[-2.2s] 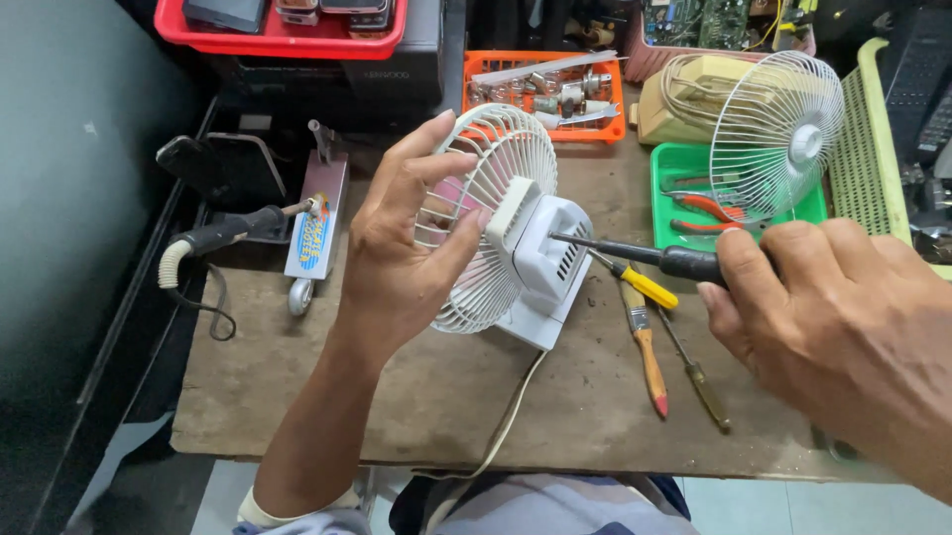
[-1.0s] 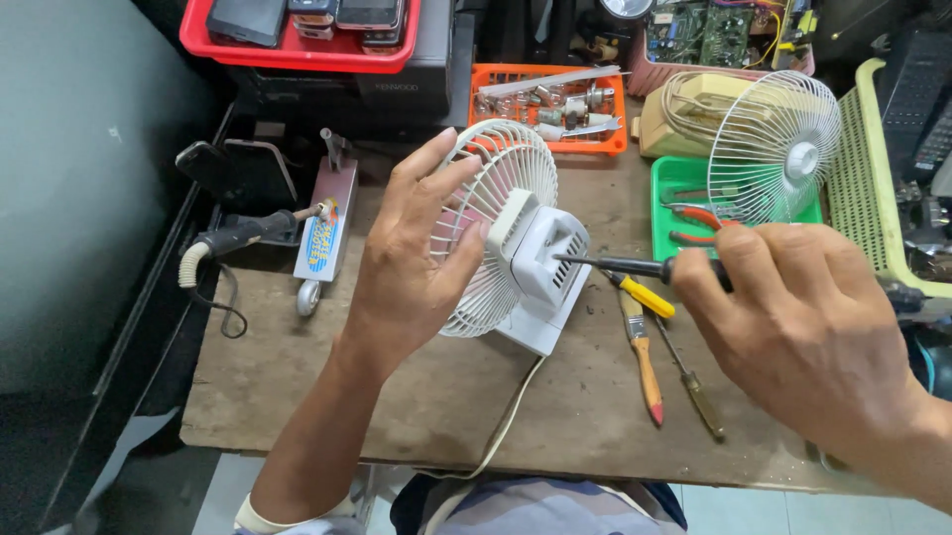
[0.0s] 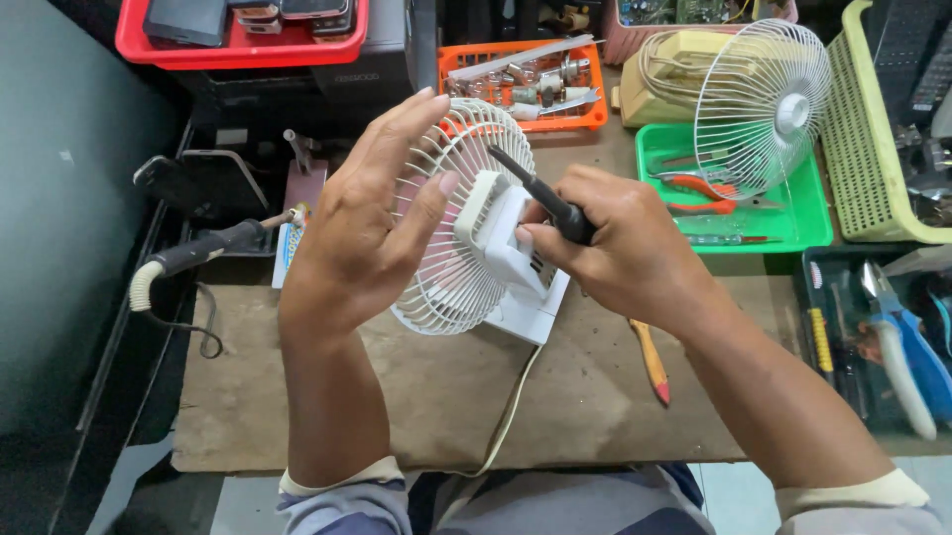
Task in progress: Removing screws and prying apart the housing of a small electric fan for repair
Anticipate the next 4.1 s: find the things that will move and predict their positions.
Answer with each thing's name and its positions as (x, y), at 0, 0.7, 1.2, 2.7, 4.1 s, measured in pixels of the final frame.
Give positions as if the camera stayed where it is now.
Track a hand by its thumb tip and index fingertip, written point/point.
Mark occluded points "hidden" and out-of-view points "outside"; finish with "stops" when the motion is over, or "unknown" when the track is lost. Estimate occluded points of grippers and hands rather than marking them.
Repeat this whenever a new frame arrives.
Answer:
black-handled screwdriver: (553, 205) (542, 201) (567, 204) (714, 287) (534, 163)
left hand: (450, 176)/(446, 103) (460, 179)/(458, 112) (459, 178)/(458, 116) (521, 292)/(569, 206) (405, 181)/(387, 154)
right hand: (524, 233)/(538, 231) (525, 231)/(556, 231) (546, 232)/(557, 231) (700, 305)/(700, 308) (506, 211)/(530, 176)

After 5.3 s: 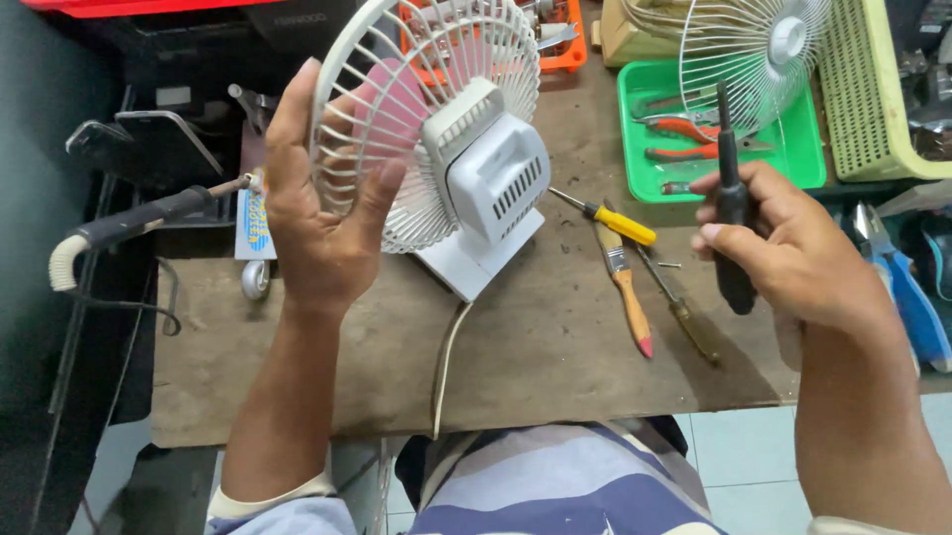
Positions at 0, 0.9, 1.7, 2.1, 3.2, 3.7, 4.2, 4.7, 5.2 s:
small white electric fan: (469, 156) (420, 162) stops
black-handled screwdriver: (730, 201) (676, 213) (667, 268) (639, 282) (867, 309) (808, 288) (794, 190) (764, 193) (585, 315)
yellow-handled screwdriver: (610, 218) (610, 218) (589, 284) (598, 295) (755, 310) (767, 283) (746, 199) (736, 171) (736, 171)
amber-handled screwdriver: (677, 305) (677, 305) (662, 329) (655, 340) (870, 357) (854, 316) stops
left hand: (398, 166)/(305, 72) (524, 302)/(517, 277) (616, 290)/(606, 281) (620, 297)/(614, 288) (783, 307)/(767, 313) (790, 283)/(768, 289) (630, 350)/(639, 334) (420, 246)/(400, 214) (428, 235)/(491, 124)
right hand: (701, 227)/(694, 198) (654, 237)/(659, 218) (672, 301)/(682, 282) (634, 305)/(648, 291) (844, 320)/(882, 296) (766, 311)/(788, 295) (783, 212)/(784, 182) (743, 224)/(753, 186) (589, 342)/(571, 302)

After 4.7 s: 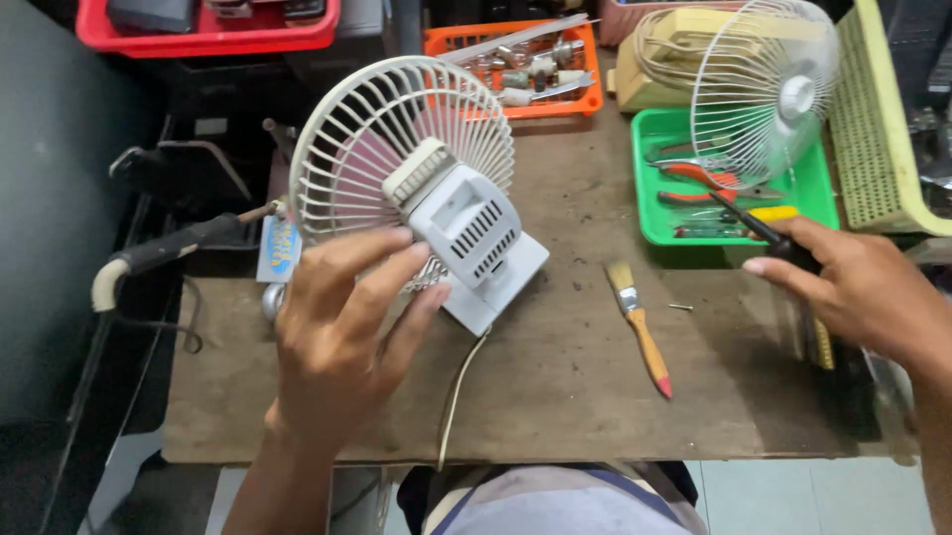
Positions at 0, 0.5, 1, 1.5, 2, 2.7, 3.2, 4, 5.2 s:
small white electric fan: (439, 201) (439, 201) (439, 201) (439, 190) (444, 188) (430, 181) (429, 184) (457, 194) (437, 201)
black-handled screwdriver: (776, 242) (596, 354) (593, 340) (607, 327) (600, 340) (596, 313) (580, 298) (599, 299) (575, 320)
left hand: (441, 286)/(425, 256) (447, 272)/(513, 173) (430, 302)/(418, 282) (485, 297)/(436, 273) (474, 272)/(478, 256) (471, 250)/(469, 235) (468, 243)/(464, 229) (484, 269)/(487, 252) (476, 272)/(482, 260)
right hand: (755, 271)/(765, 234) (600, 382)/(582, 340) (604, 381)/(593, 328) (631, 375)/(622, 322) (624, 384)/(619, 331) (624, 353)/(612, 297) (606, 333)/(594, 278) (627, 329)/(610, 287) (580, 341)/(627, 317)

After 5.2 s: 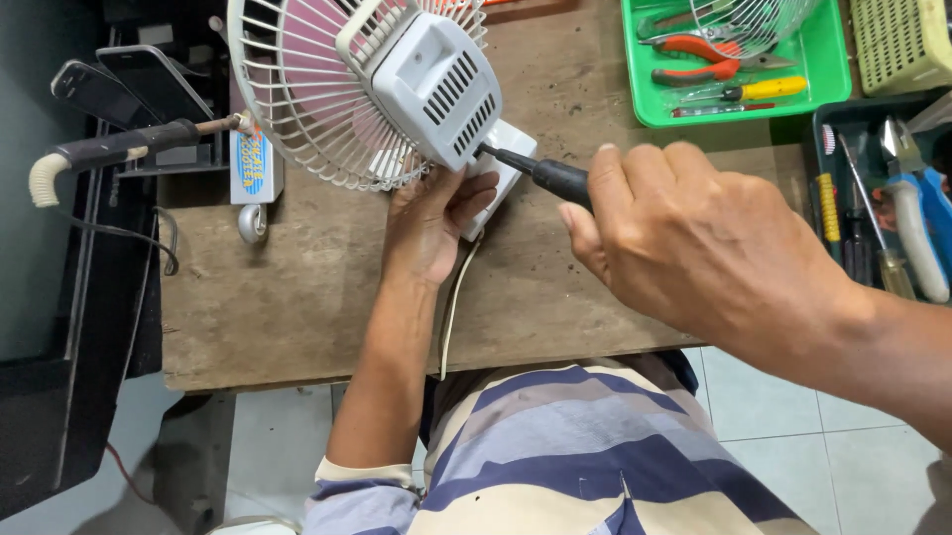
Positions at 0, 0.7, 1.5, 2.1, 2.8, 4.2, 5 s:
small white electric fan: (409, 82) (409, 83) (406, 76) (409, 63) stops
black-handled screwdriver: (565, 180) (556, 173) (564, 185) (567, 224) (516, 277) (534, 261) (635, 205)
small silver screw: hidden hidden (687, 186) (687, 186) (692, 173) (667, 98) (667, 98)
left hand: (460, 164)/(467, 154) (459, 164)/(467, 157) (452, 186)/(437, 169) (529, 198)/(558, 196) (511, 259)/(534, 261) (537, 242)/(556, 244) (432, 178)/(499, 10)
right hand: (572, 202)/(622, 168) (642, 173)/(627, 208) (578, 203)/(573, 194) (629, 280)/(637, 187) (701, 177)/(716, 180) (694, 100)/(701, 114) (666, 265)/(679, 210)

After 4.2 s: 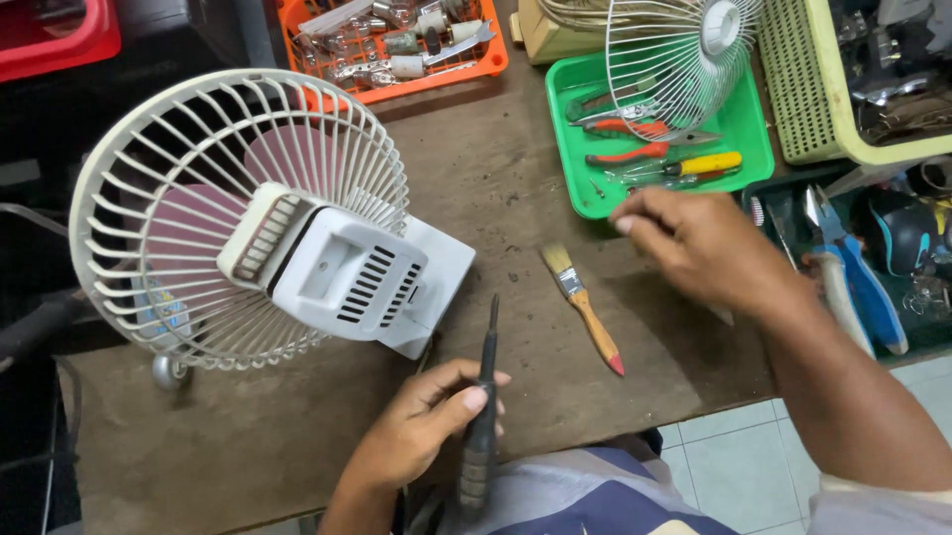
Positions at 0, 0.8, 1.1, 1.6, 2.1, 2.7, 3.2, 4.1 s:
small white electric fan: (305, 260) (305, 260) (340, 282) (320, 287) (319, 233) (358, 189) (396, 171) (393, 181)
black-handled screwdriver: (482, 409) (577, 344) (547, 364) (551, 363) (547, 372) (552, 334) (575, 311) (577, 304)
left hand: (482, 391)/(503, 381) (358, 363)/(400, 241) (320, 317)/(367, 218) (406, 415)/(385, 425) (397, 323)/(377, 299) (383, 284)/(363, 261) (391, 254)/(389, 227) (387, 262)/(392, 238)
right hand: (623, 223)/(631, 231) (614, 411)/(621, 345) (590, 422)/(588, 360) (588, 418)/(586, 359) (585, 424)/(582, 369) (590, 380)/(583, 328) (618, 349)/(614, 306) (620, 341)/(616, 298)

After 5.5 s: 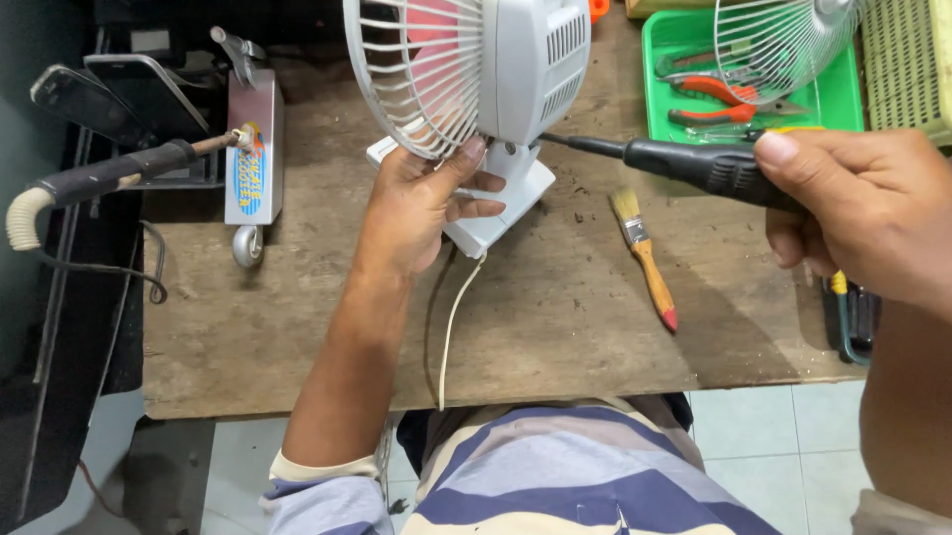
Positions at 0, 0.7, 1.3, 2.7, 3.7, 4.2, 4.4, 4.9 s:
small white electric fan: (501, 77) (499, 81) (498, 82) (497, 80) (491, 81) (487, 82) (490, 84) (483, 87)
black-handled screwdriver: (677, 160) (676, 172) (668, 167) (662, 167) (655, 171) (644, 174) (655, 182) (639, 177)
left hand: (479, 146)/(483, 127) (481, 143)/(484, 128) (480, 144)/(483, 132) (478, 144)/(478, 136) (474, 150)/(473, 139) (471, 151)/(471, 136) (472, 154)/(471, 142) (469, 157)/(469, 131)
right hand: (766, 138)/(767, 223) (763, 163)/(761, 236) (755, 153)/(761, 230) (703, 203)/(724, 139) (680, 201)/(713, 151) (693, 190)/(685, 166) (684, 220)/(709, 183) (702, 165)/(677, 177)

